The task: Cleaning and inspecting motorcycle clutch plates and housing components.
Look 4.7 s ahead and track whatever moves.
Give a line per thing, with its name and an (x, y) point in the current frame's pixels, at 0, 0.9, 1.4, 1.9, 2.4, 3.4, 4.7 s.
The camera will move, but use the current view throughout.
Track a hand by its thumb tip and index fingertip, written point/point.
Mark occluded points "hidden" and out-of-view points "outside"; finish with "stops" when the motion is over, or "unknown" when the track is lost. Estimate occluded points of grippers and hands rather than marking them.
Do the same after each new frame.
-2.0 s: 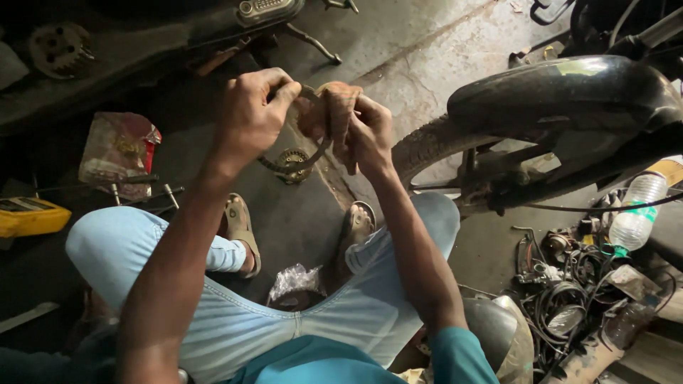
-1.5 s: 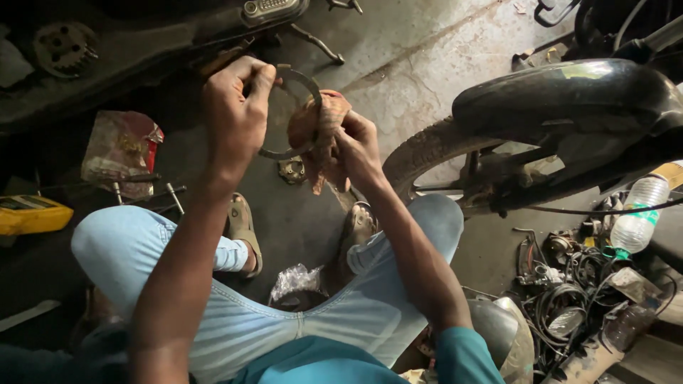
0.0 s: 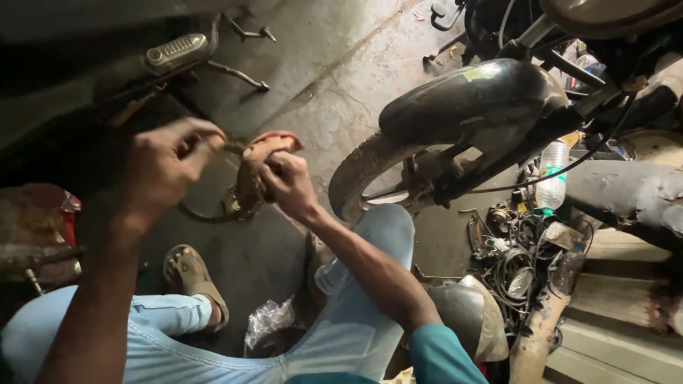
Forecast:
dark ring-shaped clutch plate: (211, 179) (209, 164) (197, 153) (218, 182) (215, 173) (200, 177) (218, 185)
reddish-brown rag: (259, 165) (261, 143) (265, 164) (251, 156) (250, 150) (257, 165) (250, 172)
left hand: (212, 134)/(213, 127) (196, 128)/(197, 126) (181, 121)/(183, 120) (219, 142)/(215, 129) (210, 133)/(208, 128) (200, 136)/(203, 130) (217, 152)/(212, 141)
right hand: (263, 165)/(267, 173) (275, 146)/(276, 157) (282, 145)/(274, 150) (263, 147)/(257, 146) (264, 150)/(262, 156) (273, 157)/(266, 158) (261, 160)/(260, 163)

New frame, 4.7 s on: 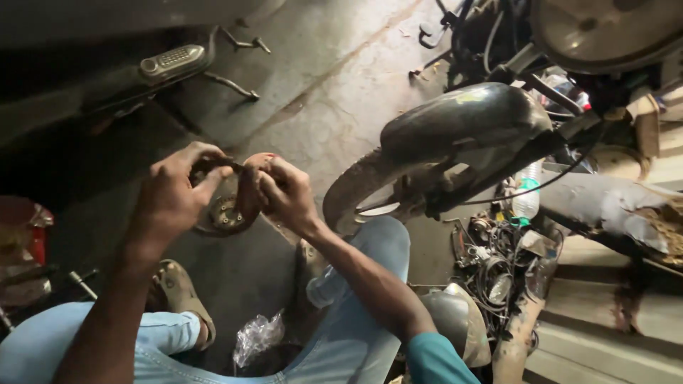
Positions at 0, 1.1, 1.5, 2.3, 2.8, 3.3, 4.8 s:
dark ring-shaped clutch plate: (222, 197) (211, 165) (227, 187) (224, 165) (203, 146) hidden hidden
reddish-brown rag: (252, 183) (269, 147) (255, 189) (256, 193) (288, 175) (299, 191) (299, 210)
left hand: (224, 166)/(218, 154) (202, 136)/(202, 131) (230, 164)/(232, 155) (212, 138)/(217, 136) (194, 127)/(189, 123) outside outside
right hand: (264, 172)/(262, 175) (285, 145)/(279, 138) (270, 166)/(270, 164) (266, 166)/(259, 160) (302, 148)/(292, 148) (314, 152)/(306, 152) (310, 182)/(302, 178)

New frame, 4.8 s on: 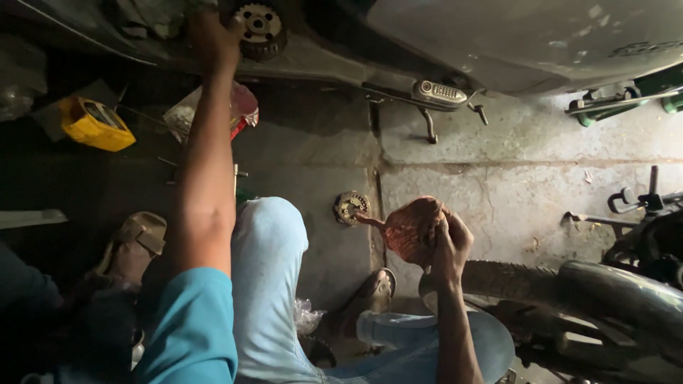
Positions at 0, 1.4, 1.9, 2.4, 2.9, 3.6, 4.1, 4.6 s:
reddish-brown rag: (412, 229) (418, 214) (487, 193) (469, 165) (449, 191) (461, 214) (523, 216) (575, 235)
left hand: (237, 19)/(226, 21) (266, 36)/outside (413, 203)/(434, 184) (448, 150)/(453, 128) (468, 142)/(468, 140) (430, 160)/(423, 172) unknown
right hand: (441, 216)/(434, 208) (440, 200)/(430, 193) (434, 216)/(438, 198) (425, 171)/(435, 140) (444, 192)/(442, 163) (473, 198)/(460, 182) (510, 191)/(479, 179) (537, 211)/(539, 202)

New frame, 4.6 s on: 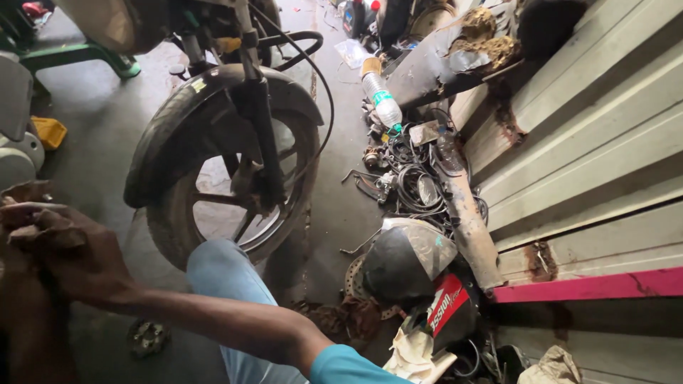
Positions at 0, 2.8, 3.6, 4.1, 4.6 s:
reddish-brown rag: (37, 213) outside stops
right hand: (27, 235)/(23, 227) (34, 314)/(35, 324) (77, 280)/(64, 316) (78, 273)/(66, 311) (79, 272)/(65, 306)

